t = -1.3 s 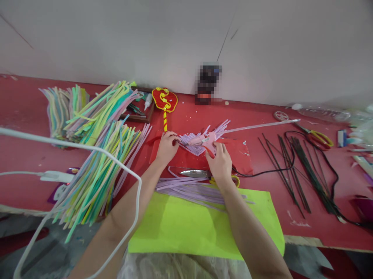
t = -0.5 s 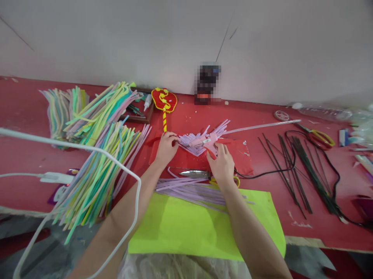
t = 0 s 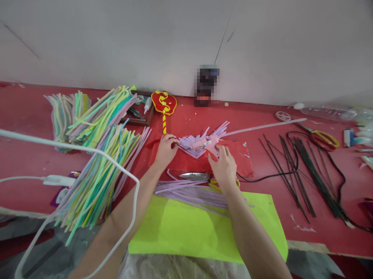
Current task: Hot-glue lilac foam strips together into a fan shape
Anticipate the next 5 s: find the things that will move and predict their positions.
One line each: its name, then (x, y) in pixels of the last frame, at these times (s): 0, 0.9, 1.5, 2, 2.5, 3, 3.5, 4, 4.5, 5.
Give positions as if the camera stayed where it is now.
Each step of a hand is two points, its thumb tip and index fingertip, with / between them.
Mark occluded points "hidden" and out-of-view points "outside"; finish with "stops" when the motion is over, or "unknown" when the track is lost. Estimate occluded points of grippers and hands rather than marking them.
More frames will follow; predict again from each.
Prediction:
pink hot glue gun: (210, 143) (211, 144) (212, 143) (213, 144) (215, 145) (216, 146) (217, 147) (223, 148) (235, 150) (237, 150)
right hand: (212, 155)/(214, 148) (213, 155)/(214, 148) (215, 156)/(215, 149) (216, 156)/(217, 149) (219, 157)/(219, 150) (221, 158)/(221, 151) (222, 159)/(222, 151) (225, 159)/(227, 151) (233, 157)/(244, 152) (198, 156)/(193, 152)

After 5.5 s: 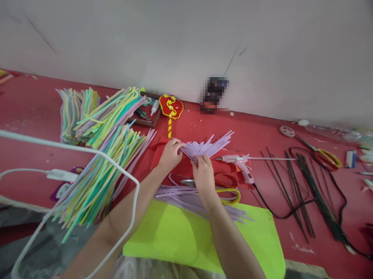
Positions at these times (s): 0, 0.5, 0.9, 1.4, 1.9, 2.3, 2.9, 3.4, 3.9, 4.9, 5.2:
left hand: (178, 151)/(186, 148) (180, 152)/(186, 149) (179, 151)/(185, 149) (180, 151)/(186, 149) (183, 151)/(185, 150) (182, 151)/(185, 150) (182, 151)/(185, 148) (182, 147)/(185, 144) (182, 146)/(182, 149) (176, 145)/(175, 144) (177, 144)/(176, 142)
right hand: (196, 162)/(192, 158) (198, 162)/(194, 157) (207, 163)/(201, 159) (199, 161)/(197, 160) (199, 161)/(197, 160) (199, 161)/(197, 160) (200, 161)/(197, 161) (208, 155)/(204, 156) (228, 150)/(224, 153) (210, 154)/(207, 157) (196, 160)/(191, 158)

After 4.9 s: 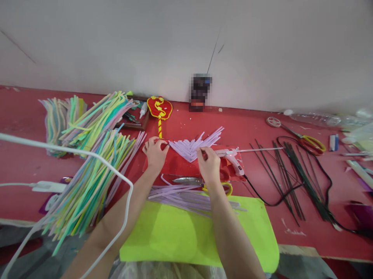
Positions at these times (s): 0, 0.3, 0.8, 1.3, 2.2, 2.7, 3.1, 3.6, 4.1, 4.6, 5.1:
right hand: (199, 151)/(196, 154) (186, 158)/(182, 157) (187, 158)/(180, 155) (187, 158)/(181, 157) (185, 157)/(183, 151) (187, 157)/(182, 151) stops

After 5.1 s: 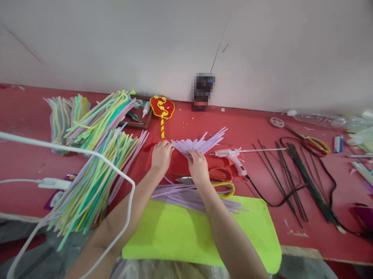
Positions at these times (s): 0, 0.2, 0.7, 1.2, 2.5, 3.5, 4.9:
pink hot glue gun: (233, 155) (233, 155) (233, 155) (233, 155) (233, 154) (246, 148) (246, 152)
left hand: (173, 149)/(174, 147) (174, 151)/(175, 149) (175, 150)/(176, 149) (172, 148)/(175, 148) (193, 161)/(194, 148) (185, 157)/(190, 148) (177, 150)/(179, 141)
right hand: (190, 156)/(184, 152) (190, 156)/(185, 153) (190, 157)/(184, 152) (190, 157)/(184, 153) (233, 160)/(236, 161) (247, 156)/(249, 154) (201, 163)/(195, 158)

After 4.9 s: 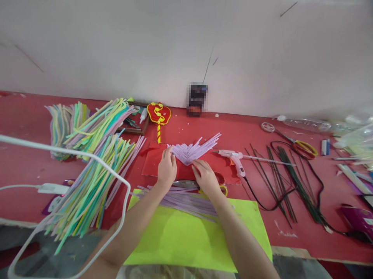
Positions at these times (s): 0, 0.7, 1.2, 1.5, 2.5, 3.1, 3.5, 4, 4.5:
left hand: (172, 155)/(174, 147) (190, 164)/(193, 152) (191, 164)/(194, 154) (185, 158)/(187, 151) (167, 147)/(168, 140) (182, 155)/(185, 148) (179, 154)/(182, 145) (183, 157)/(185, 147) (178, 153)/(180, 144)
right hand: (195, 167)/(189, 162) (188, 172)/(184, 169) (203, 163)/(198, 165) (207, 160)/(205, 161) (195, 166)/(191, 166) (197, 166)/(193, 166) (199, 164)/(195, 165) (193, 168)/(188, 166) (191, 169)/(187, 166)

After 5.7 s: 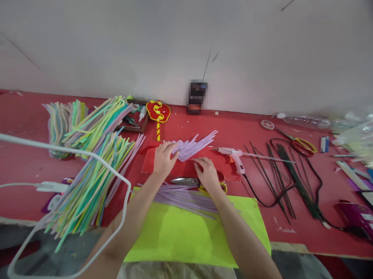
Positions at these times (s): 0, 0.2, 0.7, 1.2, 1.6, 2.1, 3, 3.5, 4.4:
single lilac strip: hidden hidden hidden hidden (178, 181) (193, 160) (162, 148) (187, 154) (189, 158)
left hand: (177, 151)/(179, 143) (184, 159)/(185, 151) (179, 158)/(182, 151) (178, 154)/(180, 154) (162, 141)/(168, 145) (193, 166)/(196, 162) (154, 140)/(155, 140) (178, 151)/(179, 151) (187, 159)/(186, 157)
right hand: (196, 164)/(191, 159) (193, 165)/(190, 159) (192, 165)/(189, 161) (182, 184)/(185, 183) (181, 181)/(184, 182) (192, 166)/(195, 169) (193, 171)/(194, 172) (199, 159)/(199, 157) (200, 157)/(202, 155)

